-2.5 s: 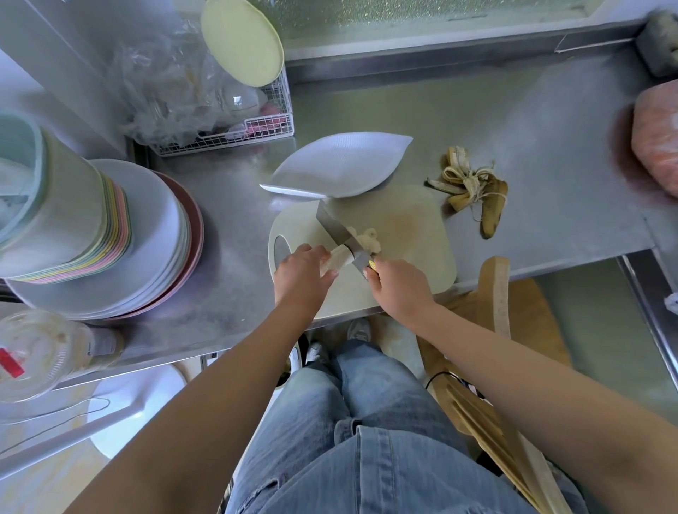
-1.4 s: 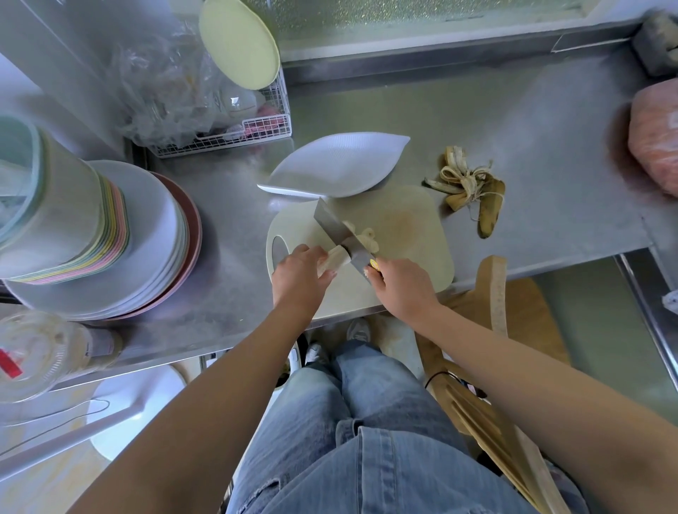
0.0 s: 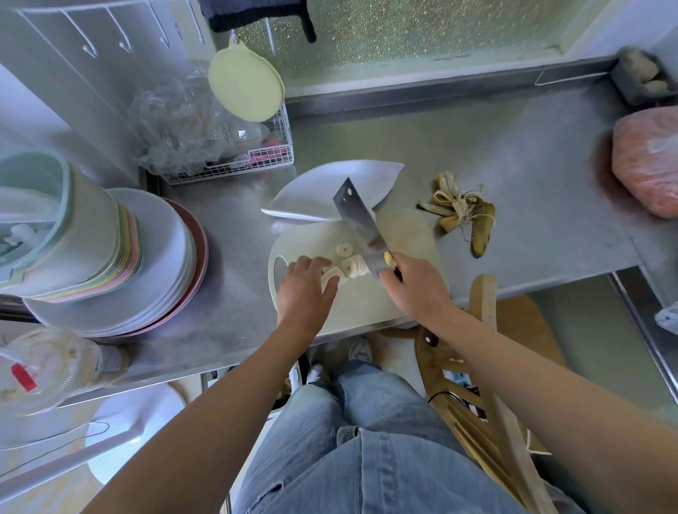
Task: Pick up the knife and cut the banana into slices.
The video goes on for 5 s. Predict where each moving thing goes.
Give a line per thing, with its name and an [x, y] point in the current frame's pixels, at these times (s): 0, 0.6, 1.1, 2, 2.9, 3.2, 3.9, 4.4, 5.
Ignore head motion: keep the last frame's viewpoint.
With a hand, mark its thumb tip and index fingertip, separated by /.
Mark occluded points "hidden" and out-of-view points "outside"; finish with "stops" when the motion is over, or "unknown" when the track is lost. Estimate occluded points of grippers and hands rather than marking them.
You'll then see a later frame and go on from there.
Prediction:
cleaver knife with black handle: [372, 240] [359, 258] [347, 269] [338, 286] [326, 290] [320, 280] [351, 234] [374, 278] [393, 274]
peeled banana: [328, 277] hidden hidden hidden hidden hidden hidden [308, 269] [322, 269]
pile of banana slices: [354, 264] [373, 252] [374, 257] [378, 247] [365, 253] [365, 259] [365, 259] [365, 259] [387, 243]
left hand: [334, 272]/[328, 262] [361, 270]/[370, 279] [337, 273]/[353, 281] [322, 283]/[325, 291] [310, 288]/[309, 297] [302, 280]/[303, 287] [351, 247]/[351, 253] [313, 280]/[295, 277] [322, 280]/[307, 277]
right hand: [385, 267]/[399, 279] [366, 299]/[368, 288] [368, 281]/[349, 262] [362, 258]/[363, 242] [347, 258]/[347, 233] [350, 263]/[344, 240] [376, 266]/[369, 251] [398, 301]/[407, 315] [409, 297]/[415, 309]

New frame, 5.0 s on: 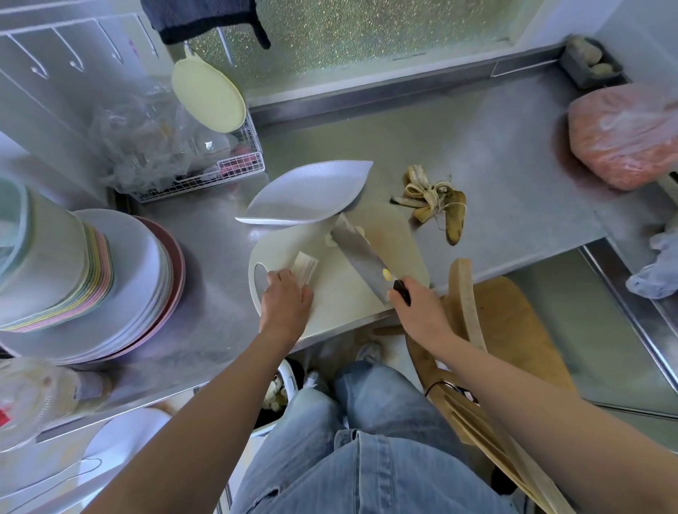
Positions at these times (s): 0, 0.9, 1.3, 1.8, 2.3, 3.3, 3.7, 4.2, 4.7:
cleaver knife with black handle: [372, 268] [381, 259] [376, 257] [367, 257] [379, 251] [353, 245] [348, 251] [345, 254] [346, 248]
peeled banana: [302, 271] [304, 269] [306, 271] [315, 264] [310, 262] [327, 270] stops
pile of banana slices: [358, 234] [374, 224] [368, 229] stops
left hand: [303, 281]/[288, 280] [303, 281]/[289, 279] [302, 285]/[291, 280] [306, 274]/[295, 268] [303, 274]/[292, 270] [318, 285]/[328, 254] [321, 278]/[325, 257] stops
right hand: [390, 289]/[396, 300] [395, 279]/[401, 294] [391, 280]/[398, 294] [384, 281]/[391, 292] [397, 274]/[405, 286] [372, 263]/[380, 270] [367, 265]/[373, 273] [363, 269]/[363, 266] [366, 265]/[376, 277]

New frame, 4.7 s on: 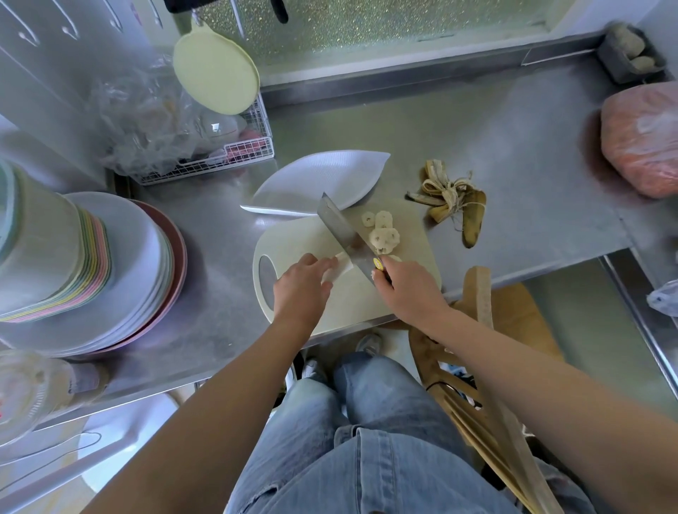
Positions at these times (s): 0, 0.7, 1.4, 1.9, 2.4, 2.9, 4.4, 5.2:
cleaver knife with black handle: [358, 249] [351, 257] [355, 248] [351, 258] [350, 251] [349, 254] stops
left hand: [328, 275]/[334, 258] [327, 276]/[333, 255] [327, 276]/[328, 262] [326, 276]/[328, 263] [327, 274]/[328, 261] [328, 278]/[325, 259] [324, 277]/[322, 267] [323, 277]/[323, 269]
right hand: [378, 267]/[389, 282] [368, 277]/[375, 287] [376, 268]/[389, 281] [367, 277]/[376, 288] [370, 271]/[382, 282] [367, 272]/[380, 288] [367, 274]/[382, 289] [363, 270]/[377, 284]

